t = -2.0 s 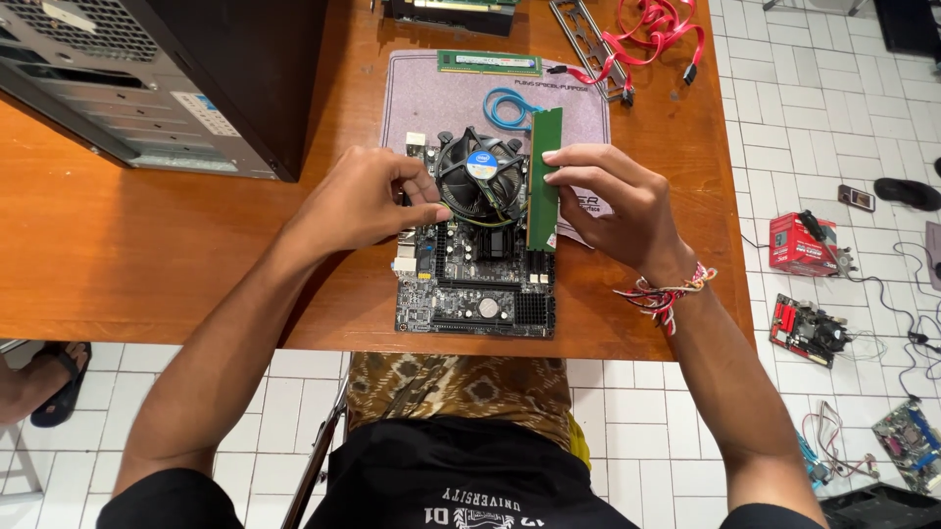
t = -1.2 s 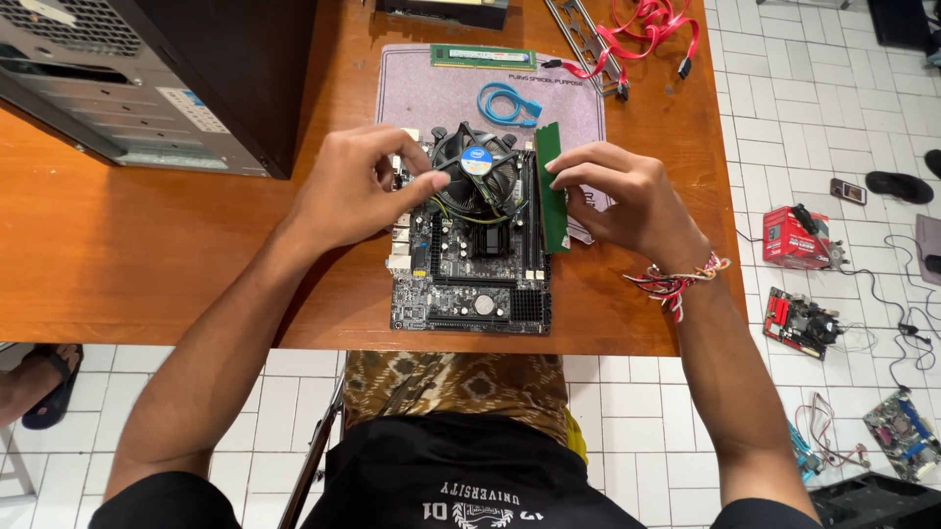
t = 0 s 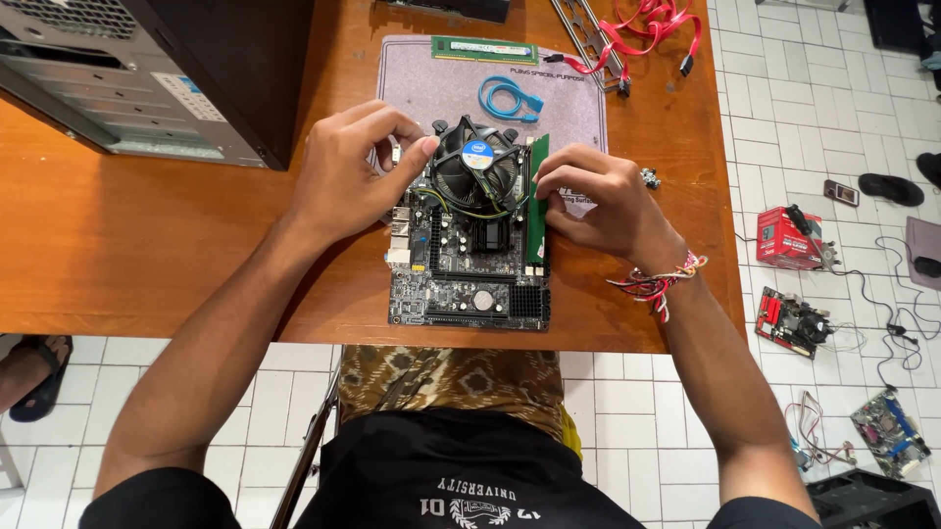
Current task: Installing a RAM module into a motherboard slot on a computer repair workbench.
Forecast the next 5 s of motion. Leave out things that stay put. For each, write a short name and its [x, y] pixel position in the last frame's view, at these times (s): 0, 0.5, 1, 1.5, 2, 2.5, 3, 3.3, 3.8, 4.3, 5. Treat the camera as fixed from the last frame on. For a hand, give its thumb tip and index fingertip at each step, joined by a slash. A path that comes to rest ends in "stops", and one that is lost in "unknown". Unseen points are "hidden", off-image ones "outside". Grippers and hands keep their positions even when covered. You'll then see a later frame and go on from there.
right hand: [552, 194]/[544, 203] [549, 195]/[541, 204] [537, 201]/[531, 204] [534, 230]/[536, 202] [533, 284]/[524, 179] [531, 281]/[526, 185] [526, 275]/[520, 184] [531, 268]/[524, 161] [533, 254]/[528, 174] [521, 260]/[529, 174] [515, 267]/[533, 177]

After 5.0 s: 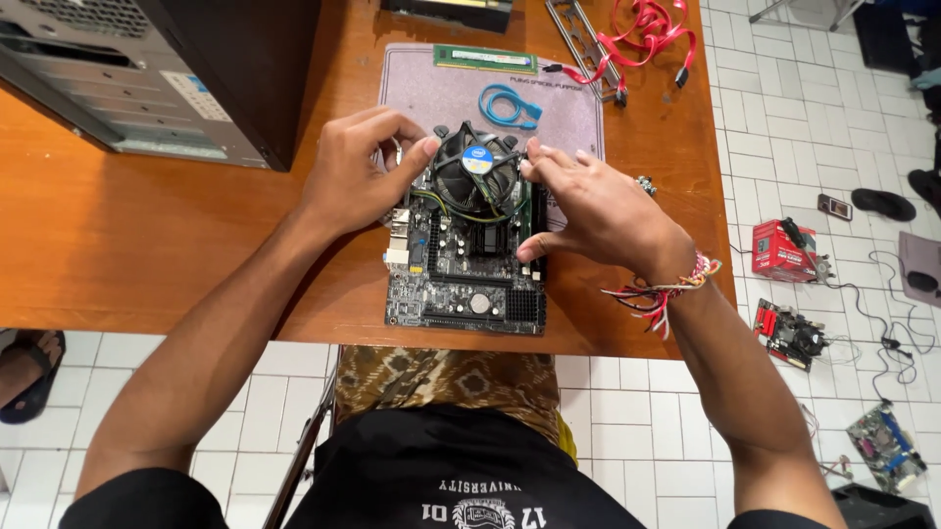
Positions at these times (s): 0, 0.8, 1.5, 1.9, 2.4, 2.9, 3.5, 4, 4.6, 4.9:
left hand: [434, 140]/[427, 149] [437, 138]/[424, 147] [440, 143]/[428, 148] [441, 149]/[434, 137] [440, 151]/[431, 135] [437, 152]/[429, 135] [482, 235]/[492, 116] [485, 229]/[506, 114] [453, 231]/[509, 118] [447, 227]/[513, 116]
right hand: [514, 268]/[533, 181] [512, 273]/[536, 156] [512, 269]/[528, 158] [516, 278]/[526, 155] [515, 279]/[529, 155] [517, 281]/[529, 159] [519, 274]/[530, 166] [521, 271]/[520, 164] [548, 258]/[547, 142] [541, 260]/[537, 136]

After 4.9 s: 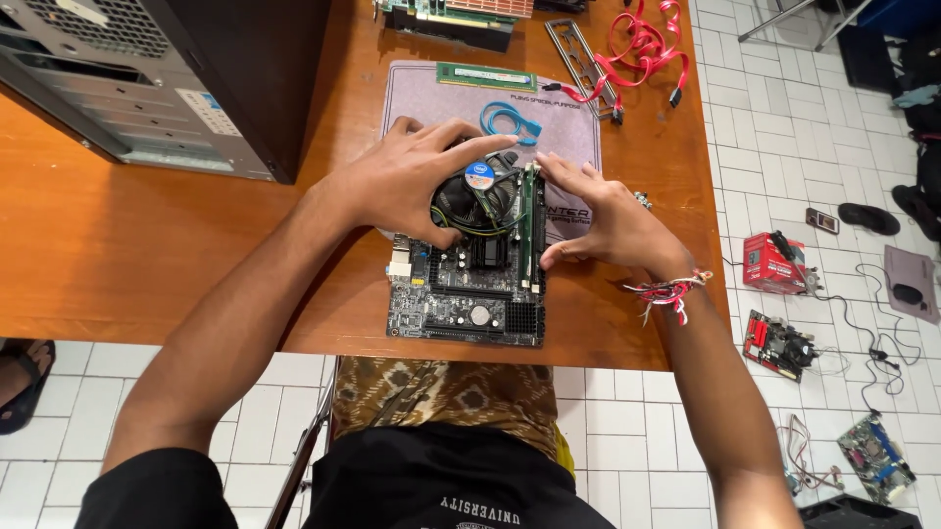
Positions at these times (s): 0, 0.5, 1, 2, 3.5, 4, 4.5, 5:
left hand: [448, 241]/[513, 135] [435, 238]/[504, 129] [442, 231]/[481, 135] [457, 218]/[478, 137] [459, 222]/[482, 145] [459, 221]/[482, 141] [454, 221]/[485, 138] [424, 147]/[442, 139]
right hand: [539, 274]/[536, 153] [530, 272]/[527, 146] [529, 161]/[516, 120] [507, 165]/[497, 166] [497, 166]/[494, 162] [506, 153]/[511, 159] [504, 151]/[522, 161] [504, 143]/[505, 136]

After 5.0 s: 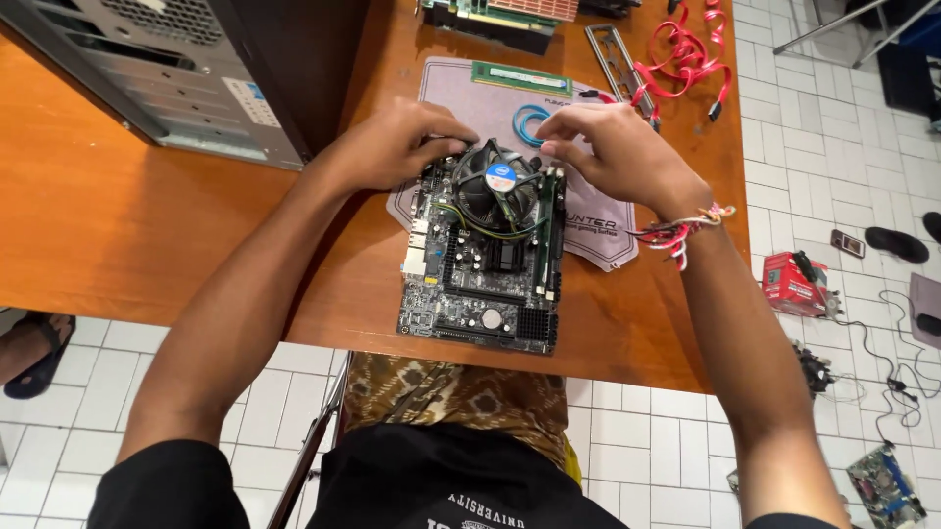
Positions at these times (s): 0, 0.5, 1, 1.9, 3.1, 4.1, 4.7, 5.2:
left hand: [461, 147]/[478, 140] [463, 147]/[462, 157] [458, 149]/[473, 148] [460, 142]/[475, 131] [475, 150]/[455, 147] [469, 147]/[480, 146] [511, 231]/[547, 117] [478, 238]/[544, 136]
right hand: [542, 148]/[542, 141] [499, 191]/[490, 154] [500, 187]/[492, 156] [502, 183]/[495, 159] [504, 187]/[494, 157] [558, 143]/[548, 112] [585, 161]/[576, 145] [584, 167]/[577, 150]

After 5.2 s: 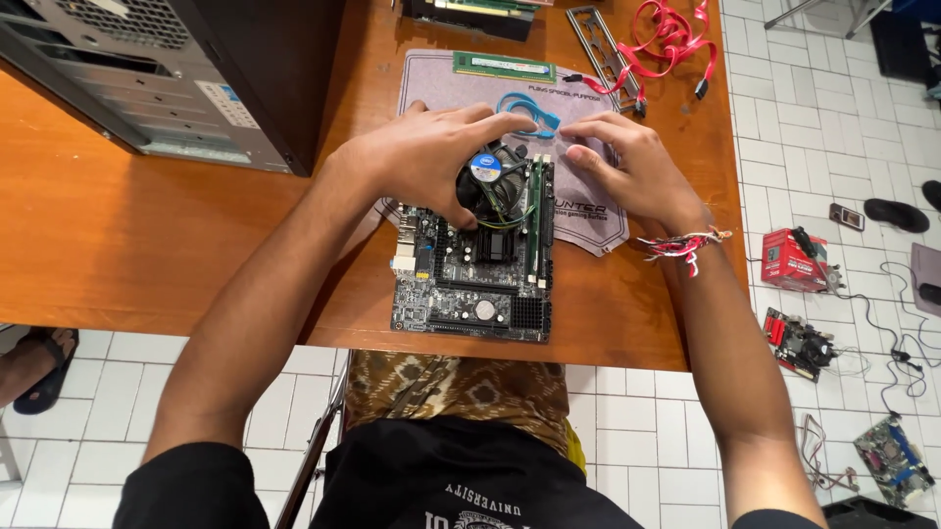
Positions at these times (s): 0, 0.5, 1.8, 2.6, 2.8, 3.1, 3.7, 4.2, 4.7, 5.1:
green RAM module with white label: [503, 66] [503, 66] [501, 64] [520, 87] [522, 112] [529, 133] [521, 159] [514, 159] [515, 149] [519, 164]
left hand: [466, 230]/[526, 124] [468, 227]/[522, 128] [483, 136]/[493, 94] [463, 88]/[462, 48] [482, 114]/[484, 91] [488, 123]/[489, 110] [480, 125]/[482, 113] [477, 119]/[482, 112] [471, 105]/[478, 99] [486, 116]/[485, 97]
right hand: [570, 153]/[562, 136] [562, 160]/[551, 142] [526, 76]/[528, 54] [564, 89]/[564, 88] [567, 113]/[564, 110] [566, 141]/[570, 125] [528, 224]/[546, 168] [525, 225]/[541, 168] [542, 214]/[555, 166] [544, 197]/[544, 193]

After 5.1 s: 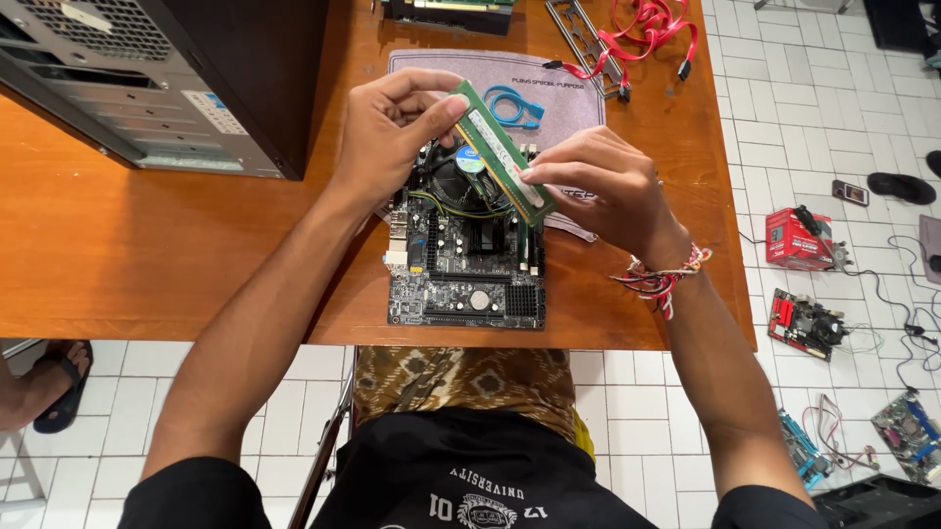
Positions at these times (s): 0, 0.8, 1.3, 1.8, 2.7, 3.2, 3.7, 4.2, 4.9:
green RAM module with white label: [500, 151] [509, 194] [513, 190] [540, 188] [546, 144] [543, 142] [548, 141] [553, 143] [537, 187]
left hand: [466, 107]/[464, 90] [491, 139]/[493, 127] [493, 141]/[499, 108] [517, 202]/[525, 158] [523, 193]/[523, 138] [516, 185]/[517, 128] [522, 187]/[519, 143] [519, 171]/[521, 139] [505, 146]/[526, 144]
right hand: [528, 183]/[527, 179] [522, 199]/[511, 178] [525, 203]/[517, 180] [531, 175]/[532, 166] [544, 167]/[554, 146] [535, 163]/[551, 146] [541, 158]/[550, 148] [529, 166]/[543, 149] [513, 199]/[521, 177]

